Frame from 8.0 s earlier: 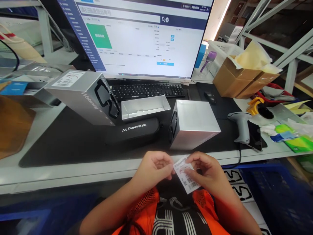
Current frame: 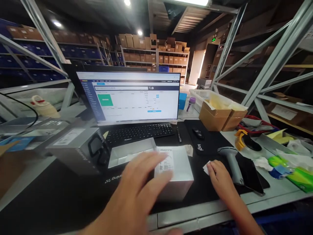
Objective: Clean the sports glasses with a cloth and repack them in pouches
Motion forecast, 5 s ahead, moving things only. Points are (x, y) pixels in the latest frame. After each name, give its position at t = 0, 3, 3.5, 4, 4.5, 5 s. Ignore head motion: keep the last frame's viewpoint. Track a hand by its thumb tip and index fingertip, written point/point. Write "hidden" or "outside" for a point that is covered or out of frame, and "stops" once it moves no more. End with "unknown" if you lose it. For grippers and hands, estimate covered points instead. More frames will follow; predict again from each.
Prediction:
silver glasses box: (175, 172) (127, 227) (131, 213) stops
silver inner box tray: (131, 152) (131, 152) (131, 152) (134, 153) (137, 152) (137, 155)
left hand: (185, 231)/(183, 171) outside/(85, 210) (117, 161)/(118, 165) (113, 172)/(125, 170) (115, 170)/(127, 173) (126, 170)/(124, 173)

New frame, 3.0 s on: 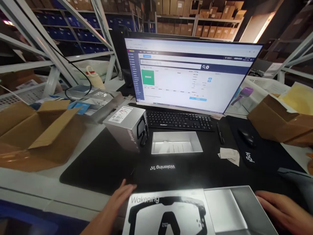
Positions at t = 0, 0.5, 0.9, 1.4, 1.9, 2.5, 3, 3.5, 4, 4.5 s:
silver glasses box: (167, 214) (170, 201) stops
silver inner box tray: (176, 142) (176, 142) (179, 145) (182, 145) (178, 145) (174, 141) (187, 142) stops
white printed pouch and leaflets: hidden hidden hidden hidden hidden hidden (243, 168) (231, 206) (230, 203) (246, 217)
small white paper tag: hidden hidden hidden hidden hidden hidden (189, 136) (241, 181) (243, 207) hidden
left hand: (135, 222)/(133, 185) (159, 147)/(159, 151) (157, 158)/(167, 159) (162, 159)/(171, 164) (168, 160)/(165, 160) (171, 154)/(166, 154) (177, 149)/(186, 151) (224, 193)/(234, 196) (223, 218)/(231, 217) outside/(242, 231)

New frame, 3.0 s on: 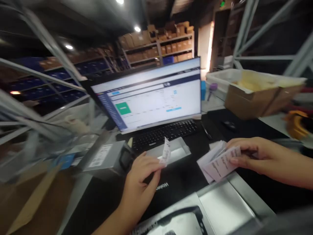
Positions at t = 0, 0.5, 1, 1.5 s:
white printed pouch and leaflets: (219, 162) (228, 203) (230, 200) (242, 209)
small white paper tag: (166, 151) (214, 177) (225, 203) hidden
left hand: (158, 168)/(166, 168) (203, 197)/(212, 196) (210, 224)/(218, 219) outside/(244, 227)
right hand: (226, 161)/(227, 163) (242, 201)/(227, 182) (236, 206)/(226, 182) (248, 197)/(237, 184)

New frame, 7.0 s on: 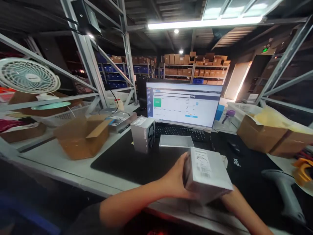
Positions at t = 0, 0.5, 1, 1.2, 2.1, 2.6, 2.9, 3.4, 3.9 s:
silver glasses box: (206, 175) (192, 153) stops
silver glasses box sleeve: (143, 134) (143, 134) (133, 123) (137, 127) (146, 132) (146, 135) (149, 136) (161, 133) (228, 92)
silver inner box tray: (176, 142) (169, 139) (174, 141) (177, 127) (180, 130) (181, 131) (183, 133) (185, 126) hidden
white product label sticker: (202, 164) (187, 152) stops
left hand: (199, 205)/(189, 152) (158, 144)/(149, 127) (119, 122)/(117, 125) (123, 125)/(127, 127) (136, 130)/(136, 131) (138, 132)/(138, 132) (141, 133)/(137, 136) (150, 136)/(146, 136) (160, 140)/(155, 134)

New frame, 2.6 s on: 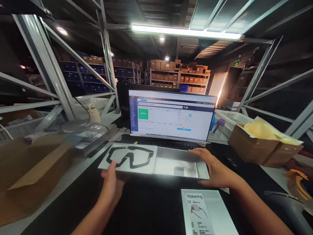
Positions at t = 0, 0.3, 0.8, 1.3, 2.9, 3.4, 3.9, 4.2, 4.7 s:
silver glasses box sleeve: (129, 159) (134, 161) (150, 157) (231, 106) hidden hidden hidden hidden hidden
silver inner box tray: (181, 163) (183, 165) (187, 157) hidden hidden hidden hidden hidden hidden
yellow backing paper: (116, 167) (116, 167) (116, 167) (116, 167) (130, 158) (129, 158) (129, 155) (129, 155) (122, 159)
left hand: (118, 160)/(117, 160) (121, 161)/(115, 167) (135, 168)/(130, 164) (150, 171)/(142, 159) (127, 171)/(117, 157) (127, 161)/(124, 158) (127, 166)/(127, 155) (126, 167)/(128, 154) (122, 159)/(119, 154)
right hand: (202, 181)/(189, 152) (198, 178)/(190, 151) (175, 181)/(187, 138) (250, 115)/(278, 101) unknown

